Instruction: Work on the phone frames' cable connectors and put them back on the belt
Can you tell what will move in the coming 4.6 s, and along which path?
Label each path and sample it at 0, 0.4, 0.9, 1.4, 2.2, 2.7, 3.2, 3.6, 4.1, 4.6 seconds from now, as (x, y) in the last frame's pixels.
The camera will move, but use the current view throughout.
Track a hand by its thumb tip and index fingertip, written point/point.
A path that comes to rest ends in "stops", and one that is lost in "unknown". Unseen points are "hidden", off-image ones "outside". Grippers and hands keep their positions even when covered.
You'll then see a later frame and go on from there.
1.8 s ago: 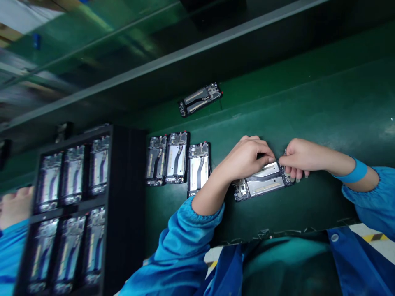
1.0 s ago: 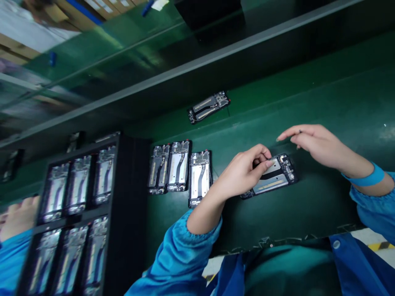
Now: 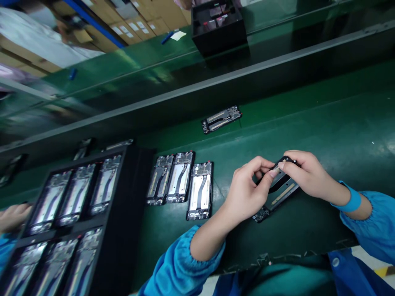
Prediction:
open phone frame with flex cable: (274, 191) (294, 199) (323, 159) (263, 67) stops
open phone frame with flex cable: (222, 119) (222, 119) (222, 119) (252, 128) (290, 185) (267, 183) (256, 181) (252, 178) stops
left hand: (211, 172)/(212, 171) (214, 169)/(212, 169) (195, 150)/(194, 138) (161, 128)/(156, 114) (210, 178)/(207, 157) (210, 179)/(210, 165) (216, 178)/(213, 182) (216, 179)/(215, 184) (216, 178)/(215, 184) (214, 175)/(215, 181)
right hand: (218, 165)/(231, 174) (217, 164)/(228, 173) (227, 135)/(231, 144) (220, 117)/(221, 113) (220, 124)/(221, 125) (224, 189)/(236, 185) (224, 186)/(244, 190) (225, 181)/(234, 192) (222, 179)/(233, 189) (223, 177)/(234, 187)

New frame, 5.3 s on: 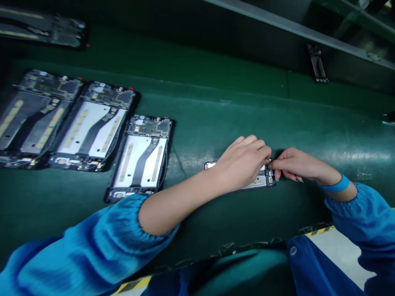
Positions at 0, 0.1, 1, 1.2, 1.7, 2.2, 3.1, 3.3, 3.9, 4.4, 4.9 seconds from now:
thin black pry tool: hidden hidden hidden hidden (282, 159) (282, 160) (284, 157) (281, 156) (276, 154) (267, 155) (265, 156)
left hand: (201, 159)/(201, 164) (202, 159)/(200, 164) (201, 163)/(204, 156) (198, 193)/(203, 167) (198, 193)/(206, 166) (198, 192)/(206, 166) (197, 191)/(204, 175) (198, 192)/(204, 177) (179, 164)/(181, 162) (169, 161)/(169, 166) (167, 163)/(169, 167)
right hand: (206, 169)/(215, 181) (206, 168)/(216, 181) (215, 160)/(215, 172) (222, 169)/(213, 172) (212, 161)/(215, 171) (211, 160)/(213, 171) (206, 168)/(216, 182) (206, 167)/(215, 179) stops

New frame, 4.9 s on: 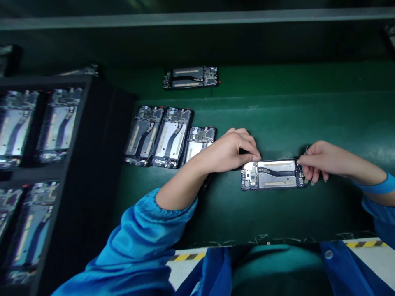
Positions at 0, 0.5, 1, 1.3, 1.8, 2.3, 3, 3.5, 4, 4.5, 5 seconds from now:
open phone frame with flex cable: (273, 174) (287, 179) (298, 183) (307, 186) (377, 180) hidden outside outside stops
open phone frame with flex cable: (191, 77) (191, 77) (191, 77) (191, 77) (191, 77) (191, 77) (238, 111) (267, 158) (287, 190) (279, 185) (276, 186)
thin black pry tool: (306, 150) (305, 153) (307, 157) (305, 162) hidden hidden hidden hidden hidden hidden hidden
left hand: (197, 161)/(198, 164) (200, 160)/(200, 165) (224, 155)/(227, 161) (221, 162)/(219, 160) (226, 155)/(227, 154) (232, 156)/(232, 158) (146, 80)/(138, 80) (197, 158)/(183, 158) (222, 175)/(214, 154) (228, 166)/(223, 168) (228, 169)/(222, 171)
right hand: (234, 166)/(241, 177) (232, 165)/(238, 177) (230, 166)/(236, 176) (229, 166)/(237, 177) (235, 153)/(234, 163) (237, 153)/(244, 165) (251, 94)/(260, 94) (254, 100)/(256, 94) (242, 118)/(238, 121) (231, 185)/(244, 182) (237, 174)/(247, 184)

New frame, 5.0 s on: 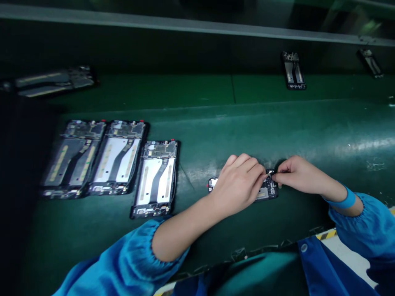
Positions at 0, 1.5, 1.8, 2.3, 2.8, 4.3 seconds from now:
left hand: (203, 175)/(198, 178) (200, 177)/(199, 183) (200, 178)/(200, 183) (200, 172)/(201, 177) (203, 170)/(204, 167) (204, 198)/(204, 176)
right hand: (212, 178)/(222, 187) (212, 180)/(220, 186) (210, 179)/(218, 187) (210, 178)/(217, 186) (213, 168)/(218, 180) (207, 169)/(219, 178)

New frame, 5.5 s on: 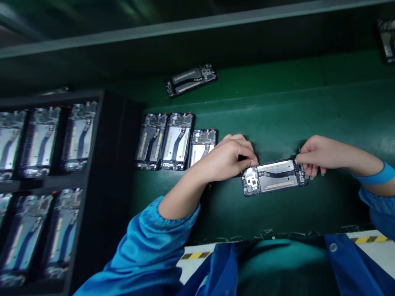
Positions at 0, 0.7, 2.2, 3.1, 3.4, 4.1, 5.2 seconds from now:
open phone frame with flex cable: (275, 176) (288, 181) hidden outside outside (357, 32) (357, 32)
open phone frame with flex cable: (191, 80) (191, 80) (191, 80) (191, 80) (247, 107) (346, 175) (279, 177)
left hand: (195, 163)/(195, 168) (212, 158)/(215, 164) (230, 150)/(228, 153) (173, 102)/(160, 74) (157, 96)/(138, 66) (222, 152)/(230, 128) (230, 167)/(226, 171)
right hand: (232, 165)/(240, 174) (231, 164)/(238, 173) (237, 145)/(241, 154) (264, 94)/(270, 103) (250, 94)/(257, 93) (256, 94)/(255, 94) (242, 173)/(259, 176)

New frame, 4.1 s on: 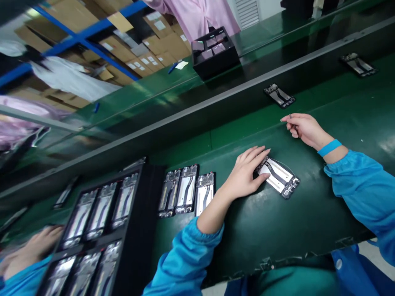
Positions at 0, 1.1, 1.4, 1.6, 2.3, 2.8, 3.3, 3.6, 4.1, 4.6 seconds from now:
open phone frame with flex cable: (277, 175) (256, 188) (253, 185) (252, 185) (254, 183) (254, 182) (250, 181) (254, 183) stops
thin black pry tool: hidden hidden hidden hidden hidden hidden hidden (292, 174) (281, 158) (275, 150)
left hand: (207, 176)/(208, 154) (214, 188)/(215, 192) (216, 188)/(218, 191) (216, 189)/(218, 192) (215, 186)/(218, 190) (217, 179)/(219, 184) (212, 186)/(215, 181) (222, 211)/(221, 187) (224, 212)/(223, 184) (221, 208)/(218, 186)
right hand: (221, 124)/(220, 124) (230, 191)/(242, 191) (225, 190)/(237, 198) (224, 190)/(236, 198) (226, 186)/(233, 194) (225, 188)/(234, 195) (225, 187)/(223, 196) (229, 193)/(239, 199) (224, 178)/(232, 186) (220, 168)/(231, 180)

